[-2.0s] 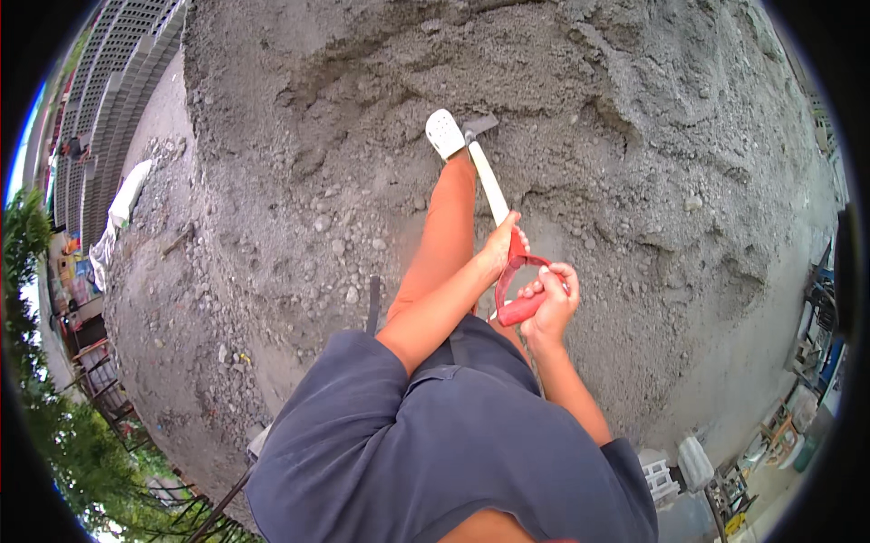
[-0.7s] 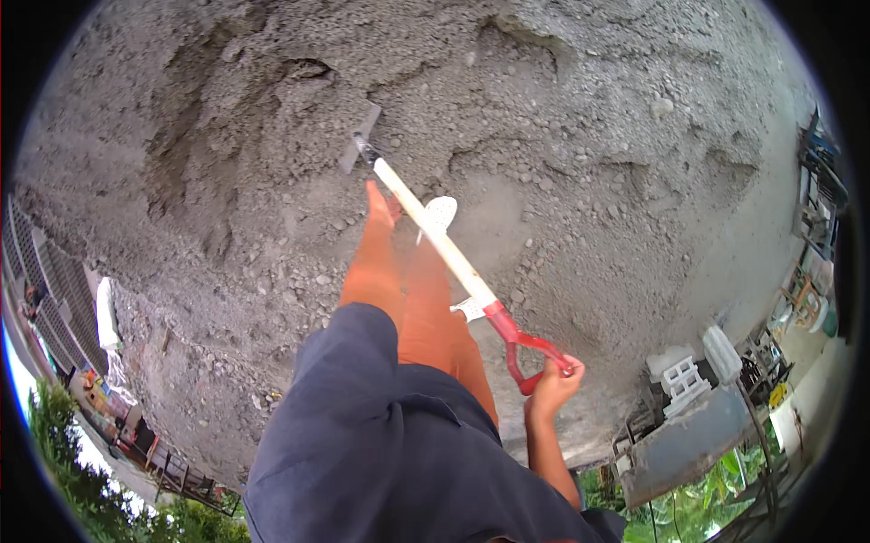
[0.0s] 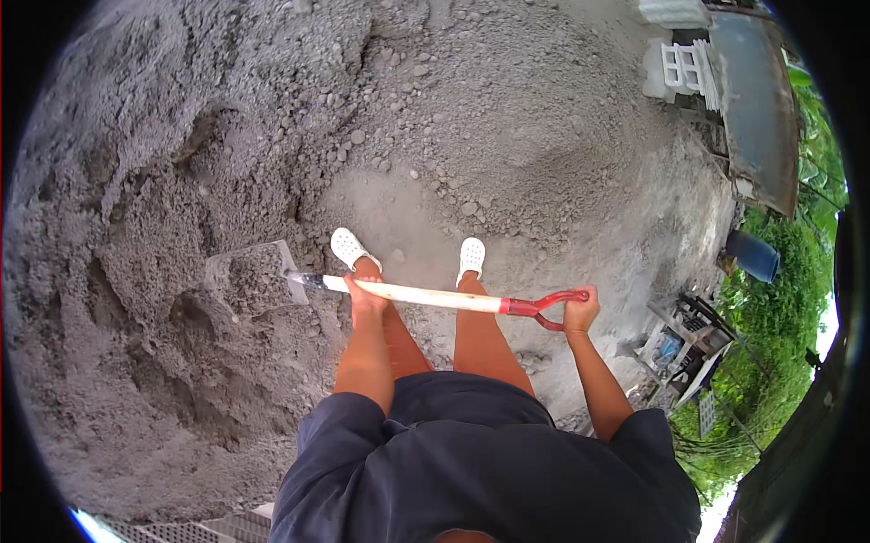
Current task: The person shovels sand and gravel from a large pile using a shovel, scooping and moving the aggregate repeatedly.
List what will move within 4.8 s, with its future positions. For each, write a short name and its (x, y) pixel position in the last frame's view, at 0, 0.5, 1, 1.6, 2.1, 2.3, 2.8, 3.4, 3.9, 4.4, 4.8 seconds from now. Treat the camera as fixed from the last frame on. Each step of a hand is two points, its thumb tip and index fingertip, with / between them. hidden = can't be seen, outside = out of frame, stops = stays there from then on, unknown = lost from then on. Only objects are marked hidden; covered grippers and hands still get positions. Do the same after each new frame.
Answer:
shovel with wooden shaft and red D-grip: (401, 293) (485, 291) (555, 248) (423, 328) (355, 379) (357, 407) (400, 463) (326, 418) (342, 395) (356, 279) (338, 318)
left hand: (344, 275)/(360, 282) (479, 261)/(476, 272) (578, 255)/(553, 251) (387, 272)/(398, 279) (323, 310)/(344, 297) (324, 365)/(335, 339) (445, 480)/(444, 455) (372, 429)/(366, 411) (398, 391)/(399, 379) (386, 313)/(384, 313) (304, 300)/(321, 294)
right hand: (571, 291)/(576, 292) (563, 385)/(562, 384) (541, 403)/(537, 402) (640, 364)/(646, 347) (461, 478)/(476, 465) (449, 466)/(454, 449) (478, 442)/(468, 445) (395, 393)/(384, 389) (434, 379)/(421, 379) (493, 296)/(485, 291) (453, 337)/(466, 308)

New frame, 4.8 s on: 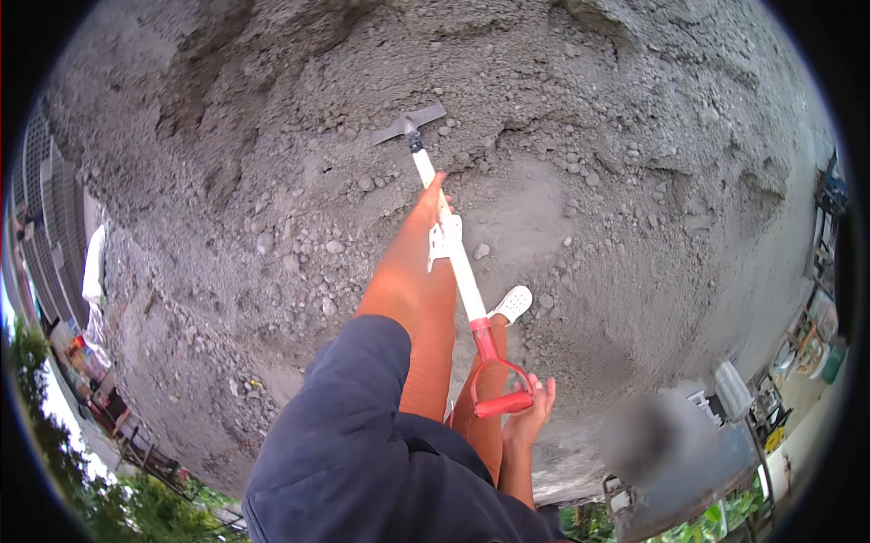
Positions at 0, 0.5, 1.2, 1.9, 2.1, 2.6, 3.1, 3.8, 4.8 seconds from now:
shovel with wooden shaft and red D-grip: (450, 233) (454, 271) (479, 399) (536, 417) (507, 420) (489, 377) (494, 414) (471, 403) (494, 257)
left hand: (431, 172)/(433, 187) (423, 189)/(422, 207) (514, 408)/(504, 402) (552, 364)/(542, 371) (502, 329)/(500, 338) (480, 318)/(495, 325) (524, 364)/(509, 360) (492, 376)/(490, 382) (388, 301)/(405, 292)
right hand: (535, 390)/(552, 381) (528, 395)/(528, 393) (412, 490)/(407, 490) (510, 524)/(505, 521) (525, 541)/(520, 540) (530, 511)/(534, 512) (553, 510)/(542, 511) (525, 512)/(521, 517) (576, 335)/(574, 339)

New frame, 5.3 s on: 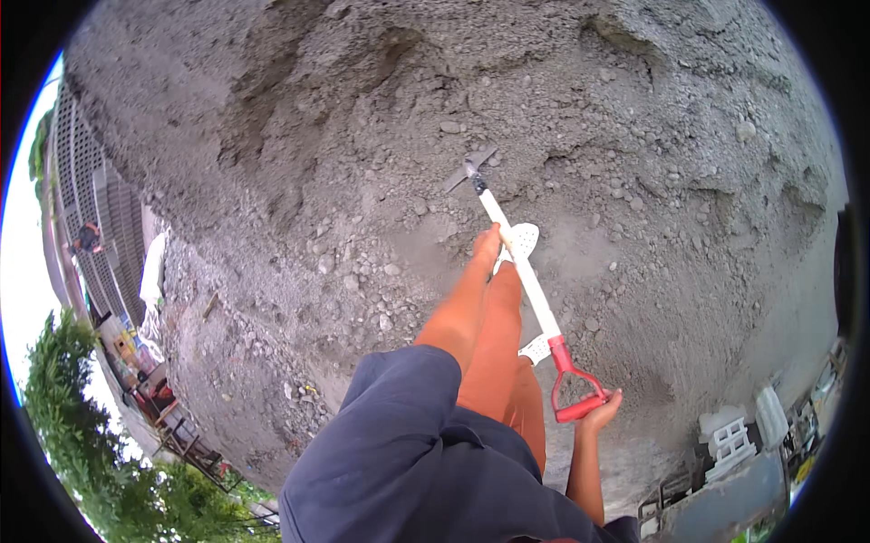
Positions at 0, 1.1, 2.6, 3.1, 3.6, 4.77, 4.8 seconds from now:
shovel with wooden shaft and red D-grip: (518, 258) (527, 379) (523, 404) (594, 405) (564, 342) (598, 432) (603, 435)
left hand: (484, 221)/(489, 231) (542, 314)/(534, 328) (515, 319)/(510, 332) (601, 373)/(595, 384) (564, 292)/(560, 306) (613, 414)/(605, 422) (615, 413)/(607, 422)
right hand: (618, 387)/(602, 390) (519, 478)/(512, 476) (545, 505)/(536, 506) (608, 526)/(597, 524) (594, 472)/(582, 474) outside/(573, 539) (589, 542)/(579, 537)

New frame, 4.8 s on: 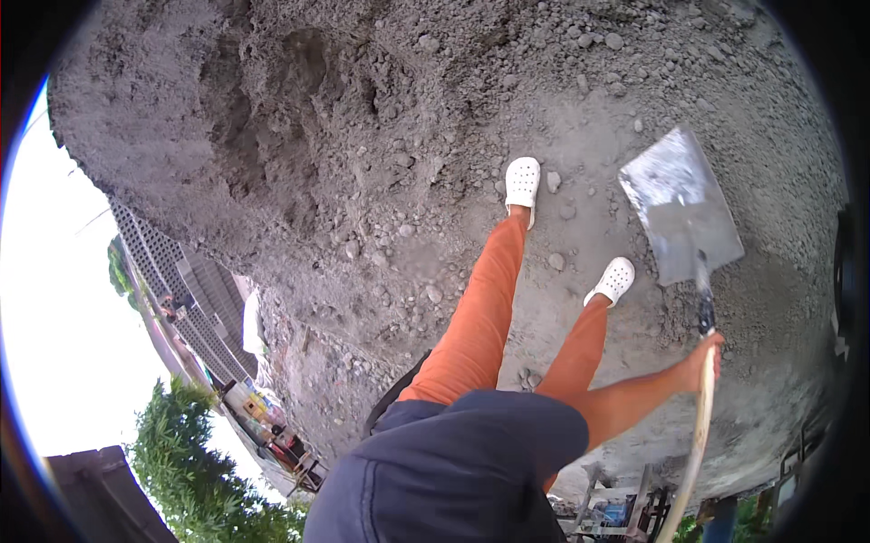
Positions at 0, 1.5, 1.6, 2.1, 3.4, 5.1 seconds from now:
shovel with wooden shaft and red D-grip: (708, 369) (724, 354) (733, 361) (573, 188) (692, 226) (652, 267)
left hand: (719, 330)/(711, 347) (725, 306)/(720, 322) (746, 326)/(740, 342) (543, 143)/(550, 158) (669, 176)/(673, 196) (622, 219)/(628, 237)
right hand: outside outside/(702, 534) outside/(706, 540) (766, 373)/(742, 381) unknown

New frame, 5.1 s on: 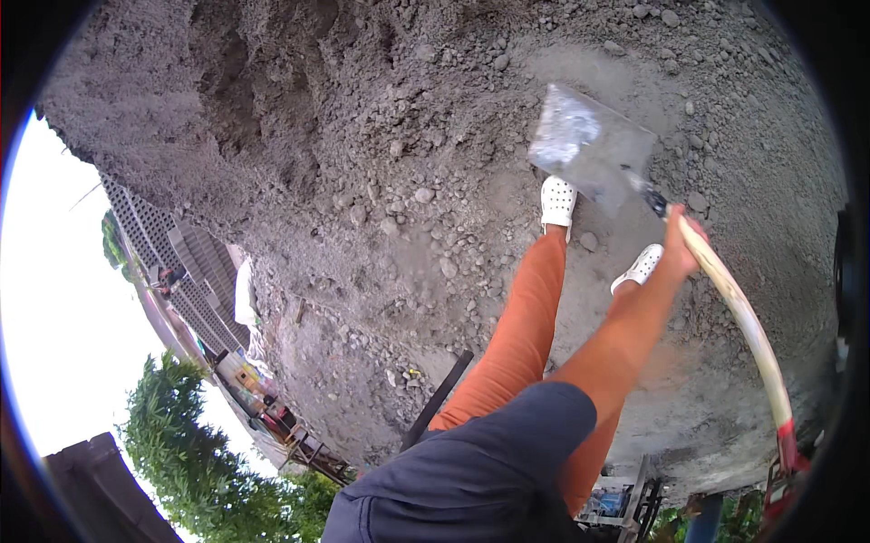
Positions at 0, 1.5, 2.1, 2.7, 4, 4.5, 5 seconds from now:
shovel with wooden shaft and red D-grip: (710, 261) (648, 428) (645, 388) (294, 411) (338, 525) (334, 515) (340, 500)
left hand: (681, 203)/(685, 223) (668, 426)/(665, 401) (680, 346)/(684, 318) (324, 305)/(363, 277) unknown

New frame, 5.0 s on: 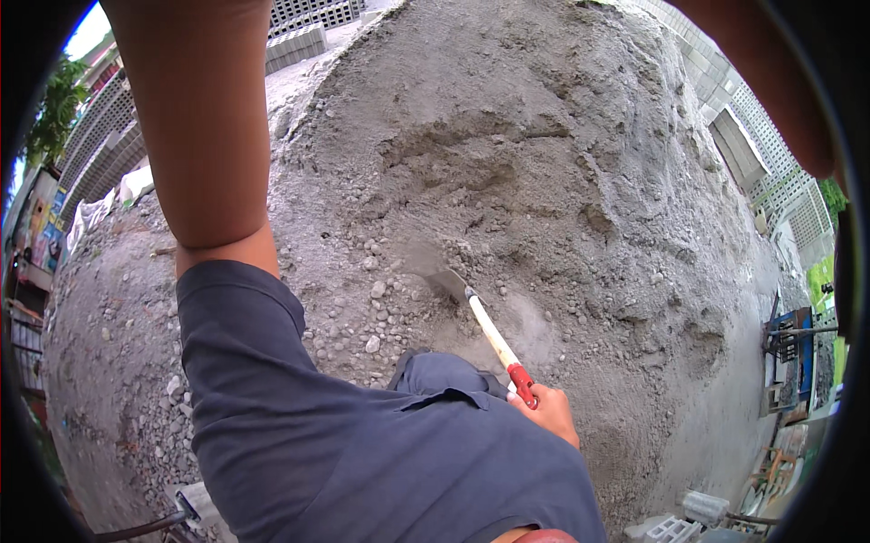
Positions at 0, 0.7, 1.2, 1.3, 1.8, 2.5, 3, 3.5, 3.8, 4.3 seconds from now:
shovel with wooden shaft and red D-grip: (491, 330) (487, 323) (483, 323) (483, 325) (482, 328) (480, 326) (497, 325) (558, 335) (608, 341) (661, 310)
right hand: (514, 398)/(528, 400) (504, 386)/(519, 392) (494, 387)/(510, 395) (494, 388)/(512, 395) (496, 389)/(513, 395) (497, 389)/(513, 394) (503, 393)/(519, 401) (566, 396)/(570, 401) (606, 391)/(609, 391) (670, 336)/(674, 335)

